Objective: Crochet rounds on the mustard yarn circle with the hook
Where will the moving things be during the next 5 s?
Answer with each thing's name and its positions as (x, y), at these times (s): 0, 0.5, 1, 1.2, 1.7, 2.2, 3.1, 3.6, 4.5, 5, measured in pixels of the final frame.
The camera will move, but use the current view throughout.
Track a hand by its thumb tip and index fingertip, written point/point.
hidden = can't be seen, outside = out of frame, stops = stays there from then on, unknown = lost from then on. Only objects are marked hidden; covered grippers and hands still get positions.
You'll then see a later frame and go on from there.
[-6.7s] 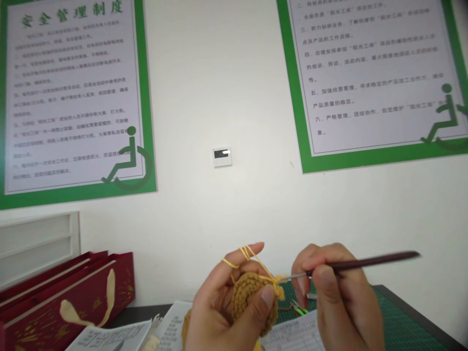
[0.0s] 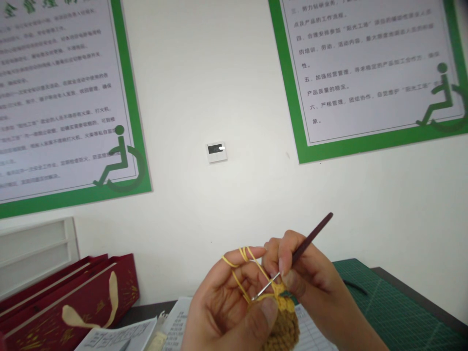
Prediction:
crochet hook with dark red handle: (294, 256) (309, 242) (327, 246) (360, 257) (304, 291) (314, 282) (318, 272) (313, 279) (313, 277) (312, 282)
mustard crocheted circle: hidden hidden hidden (269, 301) (266, 307) (280, 289) (286, 275) (280, 283) (277, 284) (273, 285)
yellow yarn strand: hidden hidden hidden (245, 244) (200, 250) (193, 286) (195, 300) (217, 277) (245, 260) (242, 258)
right hand: (282, 272)/(282, 276) (299, 242)/(291, 262) (295, 243)/(297, 264) (300, 235)/(294, 250) (253, 274)/(260, 276) (267, 255)/(270, 263) (275, 247)/(277, 252) (271, 251)/(273, 257) (268, 251)/(272, 256) (267, 257)/(269, 261)

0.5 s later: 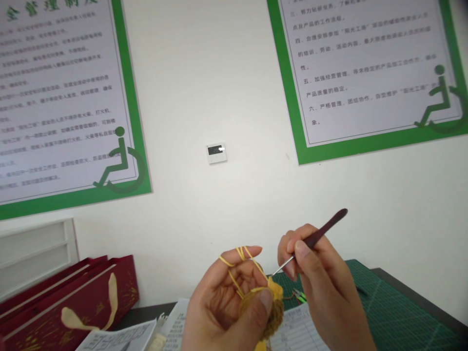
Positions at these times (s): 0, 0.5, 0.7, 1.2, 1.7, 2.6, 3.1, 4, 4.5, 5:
crochet hook with dark red handle: (309, 243) (326, 247) (358, 257) (304, 291) (314, 282) (317, 272) (312, 279) (312, 277) (311, 283) (308, 285)
mustard crocheted circle: hidden hidden (269, 301) (266, 307) (280, 290) (286, 275) (280, 284) (277, 285) (273, 286) (269, 285)
yellow yarn strand: hidden hidden (245, 245) (200, 251) (194, 287) (195, 301) (217, 278) (245, 261) (242, 259) (232, 246)
right hand: (298, 243)/(290, 263) (295, 244)/(297, 265) (299, 236)/(293, 250) (253, 275)/(260, 277) (266, 256)/(270, 264) (274, 248)/(277, 253) (270, 251)/(273, 257) (267, 252)/(272, 257) (267, 258)/(269, 261) (266, 260)/(273, 261)

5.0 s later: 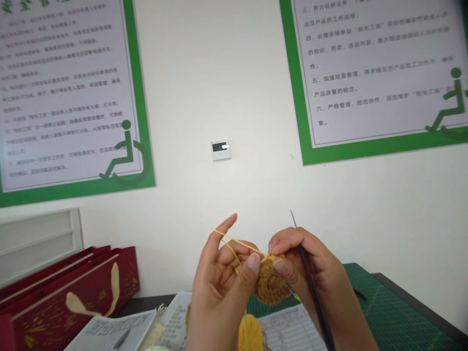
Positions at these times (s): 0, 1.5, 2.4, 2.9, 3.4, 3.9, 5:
crochet hook with dark red handle: (312, 283) (341, 255) (297, 257) (290, 264) (279, 256) (284, 247) (327, 296)
mustard crocheted circle: (272, 281) (263, 281) (257, 280) (262, 293) (275, 313) (285, 295) (267, 297)
yellow yarn strand: (235, 241) (234, 247) (226, 249) (236, 253) (226, 250) (235, 246) (228, 244)
left hand: (259, 252)/(234, 219) (265, 261)/(231, 221) (261, 265)/(214, 214) (265, 277)/(226, 215) (239, 245)/(222, 215) (241, 241)/(240, 260) (271, 267)/(216, 214)
right hand: (269, 256)/(276, 258) (306, 250)/(291, 265) (277, 247)/(280, 266) (280, 267)/(279, 282) (280, 248)/(272, 264) (285, 237)/(281, 253) (267, 273)/(266, 274)

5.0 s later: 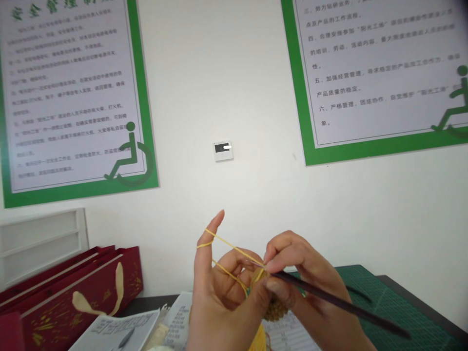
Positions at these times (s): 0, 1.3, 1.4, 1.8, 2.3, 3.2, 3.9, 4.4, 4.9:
crochet hook with dark red handle: (331, 298) (333, 274) (335, 284) (328, 289) (321, 278) (323, 307) (296, 254) (330, 280) (323, 259)
mustard crocheted circle: (271, 298) (266, 299) (264, 299) (266, 297) (269, 293) (277, 302) (265, 296) (273, 312) (272, 310)
yellow yarn strand: (230, 245) (239, 245) (238, 245) (240, 249) (240, 247) (250, 249) (234, 250) (251, 253) (245, 253)
left hand: (274, 268)/(218, 215) (251, 250)/(233, 222) (252, 250)/(233, 222) (256, 259)/(235, 224) (273, 269)/(229, 223) (281, 282)/(249, 228) (271, 278)/(226, 217) (274, 288)/(256, 228) (275, 292)/(244, 221)
right hand: (270, 275)/(269, 275) (277, 267)/(278, 271) (273, 272)/(273, 277) (274, 286)/(270, 292) (275, 272)/(276, 279) (293, 292)/(288, 292) (287, 247)/(285, 269) (298, 282)/(289, 280) (313, 263)/(300, 267)

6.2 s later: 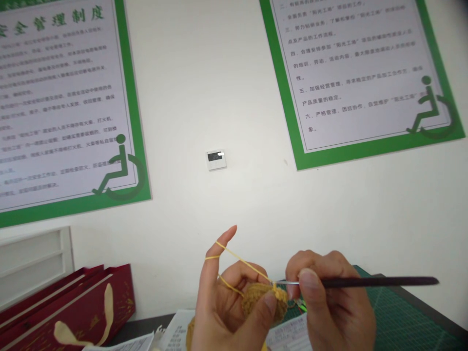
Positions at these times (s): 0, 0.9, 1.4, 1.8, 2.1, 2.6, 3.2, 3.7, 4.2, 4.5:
crochet hook with dark red handle: (355, 282) (310, 255) (298, 257) (325, 262) (324, 264) (324, 265) (294, 260) (289, 267) (286, 253) (288, 254)
mustard crocheted circle: (264, 304) (267, 308) (265, 310) (262, 306) (262, 306) (262, 306) (260, 302) (259, 295) (269, 301) (270, 299)
yellow yarn strand: (238, 258) (250, 260) (250, 263) (244, 262) (244, 262) (243, 261) (231, 259) (220, 257) (226, 276) (241, 248)
left hand: (278, 285)/(227, 230) (278, 292)/(246, 236) (273, 292)/(247, 238) (272, 287)/(239, 236) (272, 287)/(239, 235) (273, 288)/(237, 235) (263, 281)/(214, 226) (257, 274)/(203, 224) (203, 248)/(209, 297) (241, 252)/(243, 249)
right hand: (305, 268)/(304, 294) (296, 237)/(298, 276) (282, 237)/(290, 274) (302, 250)/(300, 282) (298, 254)/(296, 283) (297, 256)/(294, 286) (272, 254)/(274, 274) (268, 271)/(266, 273) (280, 250)/(276, 261) (275, 253)/(274, 262)

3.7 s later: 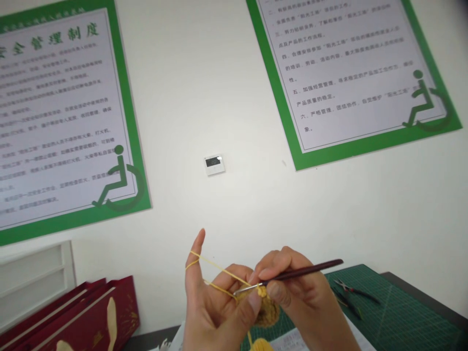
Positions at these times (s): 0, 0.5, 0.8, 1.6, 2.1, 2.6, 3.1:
crochet hook with dark red handle: (290, 275) (286, 260) (288, 261) (304, 277) (313, 332) (307, 280) (322, 282)
mustard crocheted circle: (260, 306) (271, 312) (271, 310) (268, 302) (273, 323) (272, 337) (273, 330)
yellow yarn strand: (219, 267) (226, 288) (240, 257) (235, 263) (249, 269) (241, 274) (239, 273)
left hand: (257, 284)/(201, 233) (202, 259)/(209, 311) (240, 261)/(243, 258) (263, 285)/(231, 241) (269, 300)/(255, 250) (263, 316)/(241, 240) (263, 305)/(234, 241)
right hand: (268, 281)/(266, 282) (279, 257)/(276, 269) (275, 261)/(275, 269) (277, 282)/(273, 284) (290, 314)/(280, 316) (305, 288)/(291, 290) (308, 291)/(299, 291)

